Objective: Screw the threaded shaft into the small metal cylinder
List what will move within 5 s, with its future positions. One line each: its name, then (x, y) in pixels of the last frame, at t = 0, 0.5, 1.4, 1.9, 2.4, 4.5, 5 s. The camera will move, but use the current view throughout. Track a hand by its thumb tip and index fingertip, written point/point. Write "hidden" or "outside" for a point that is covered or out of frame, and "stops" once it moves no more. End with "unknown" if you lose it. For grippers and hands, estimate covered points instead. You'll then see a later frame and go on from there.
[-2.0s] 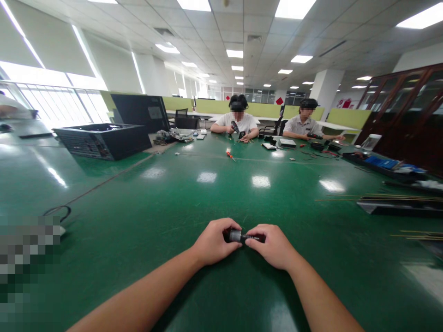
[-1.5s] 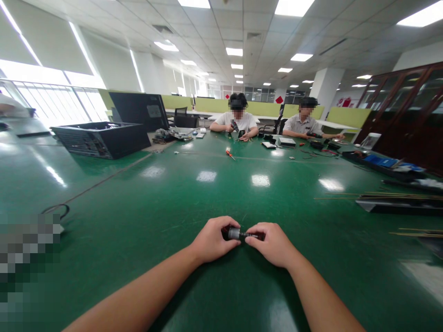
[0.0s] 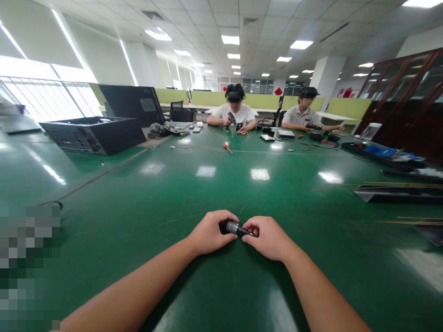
small metal cylinder with threaded shaft: (234, 228) (235, 228) (234, 229) (126, 239) (44, 299) (44, 299) (34, 291)
left hand: (234, 236)/(239, 226) (235, 237)/(240, 226) (236, 240)/(237, 227) (135, 247)/(144, 232) (67, 305)/(66, 275) (34, 289)/(53, 267) (38, 297)/(59, 279)
right hand: (245, 238)/(242, 235) (246, 237)/(242, 235) (252, 236)/(250, 235) (258, 226)/(258, 225) (243, 225)/(239, 228) (210, 277)/(214, 275) (205, 279)/(208, 277)

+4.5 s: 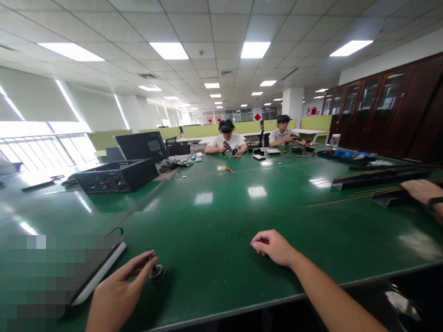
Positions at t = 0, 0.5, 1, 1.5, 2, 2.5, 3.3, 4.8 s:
small metal cylinder with threaded shaft: (156, 272) (145, 273) (146, 275) (144, 279) (173, 248) (231, 207) (238, 217) (236, 215)
left hand: (154, 263)/(154, 256) (152, 272)/(152, 268) (158, 277)/(153, 264) (155, 279)/(147, 263) (178, 252)/(178, 242) (235, 212)/(234, 204) (240, 218)/(241, 211) (239, 217)/(239, 210)
right hand: (251, 246)/(252, 248) (247, 251)/(248, 251) (244, 249)/(247, 250) (237, 242)/(242, 245) (239, 237)/(239, 238) (247, 214)/(248, 199) (245, 218)/(241, 212) (243, 213)/(244, 216)

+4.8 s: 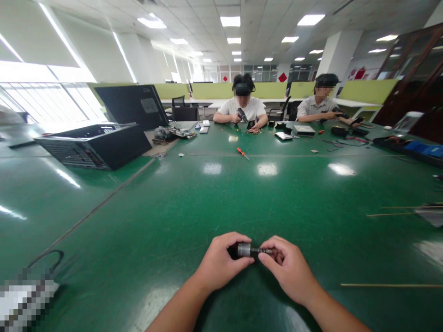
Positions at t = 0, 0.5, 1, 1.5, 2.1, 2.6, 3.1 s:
small metal cylinder with threaded shaft: (246, 250) (245, 247) (244, 246) (240, 241) (182, 255) hidden hidden
tiny metal ring: hidden hidden (269, 247) (281, 232) (289, 219) (287, 222) (282, 226)
left hand: (252, 260)/(252, 246) (251, 258)/(251, 243) (250, 257)/(250, 242) (246, 248)/(244, 236) (191, 262)/(189, 250) unknown
right hand: (260, 254)/(260, 256) (262, 252)/(261, 254) (263, 250)/(263, 250) (279, 234)/(277, 232) (292, 219)/(288, 222) (288, 222)/(283, 224) (285, 226)/(280, 228)

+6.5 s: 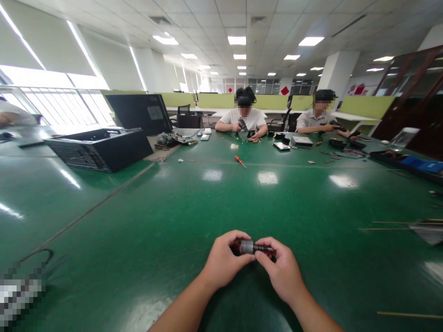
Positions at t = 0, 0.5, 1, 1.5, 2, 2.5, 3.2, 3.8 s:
left hand: (255, 256)/(251, 242) (255, 258)/(252, 243) (255, 259)/(252, 243) (255, 258)/(251, 242) (255, 258)/(251, 241) (255, 258)/(251, 241) (256, 258)/(253, 242) (251, 246)/(247, 237)
right hand: (257, 252)/(254, 248) (257, 252)/(255, 249) (258, 251)/(257, 250) (258, 251)/(258, 251) (259, 252)/(259, 251) (259, 251)/(259, 251) (258, 254)/(257, 250) (259, 243)/(256, 246)

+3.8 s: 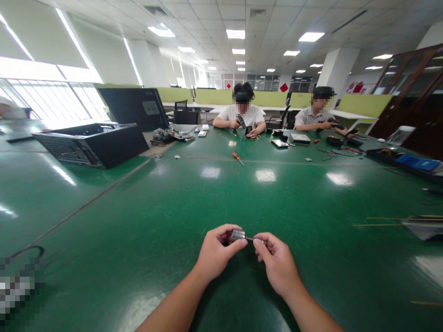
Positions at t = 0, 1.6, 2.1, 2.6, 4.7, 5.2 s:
small metal cylinder with threaded shaft: (239, 236) (213, 223) (163, 267) outside (101, 312) (236, 256)
tiny metal ring: hidden (256, 241) (255, 243) (237, 308) hidden hidden
left hand: (247, 242)/(243, 234) (222, 231)/(214, 218) unknown
right hand: (254, 239)/(252, 243) (259, 232)/(259, 259) (257, 235)/(259, 258) (238, 315)/(234, 305) (238, 289)/(232, 281) (245, 257)/(245, 241)

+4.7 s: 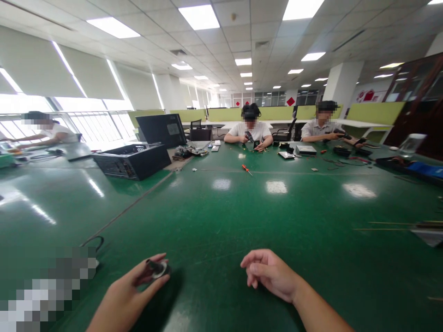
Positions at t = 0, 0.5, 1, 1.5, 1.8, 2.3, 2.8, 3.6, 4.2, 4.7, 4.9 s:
small metal cylinder with threaded shaft: (159, 268) (245, 242) (245, 236) (245, 237) (245, 236) (245, 236) (246, 237) (247, 241) (247, 240) stops
left hand: (166, 278)/(164, 259) (254, 256)/(258, 246) (254, 253)/(251, 241) (255, 255)/(252, 243) (255, 253)/(252, 243) (255, 253)/(253, 242) (255, 256)/(254, 244) (256, 258)/(256, 247) (256, 257)/(256, 247) (257, 253)/(258, 248) (255, 250)/(258, 247)
right hand: (247, 271)/(243, 268) (253, 252)/(253, 240) (254, 249)/(253, 249) (255, 249)/(255, 253) (256, 248)/(256, 252) (257, 248)/(258, 253) (256, 249)/(258, 253) (255, 250)/(257, 253) (255, 249)/(257, 253) (255, 246)/(257, 257) (255, 246)/(257, 258)

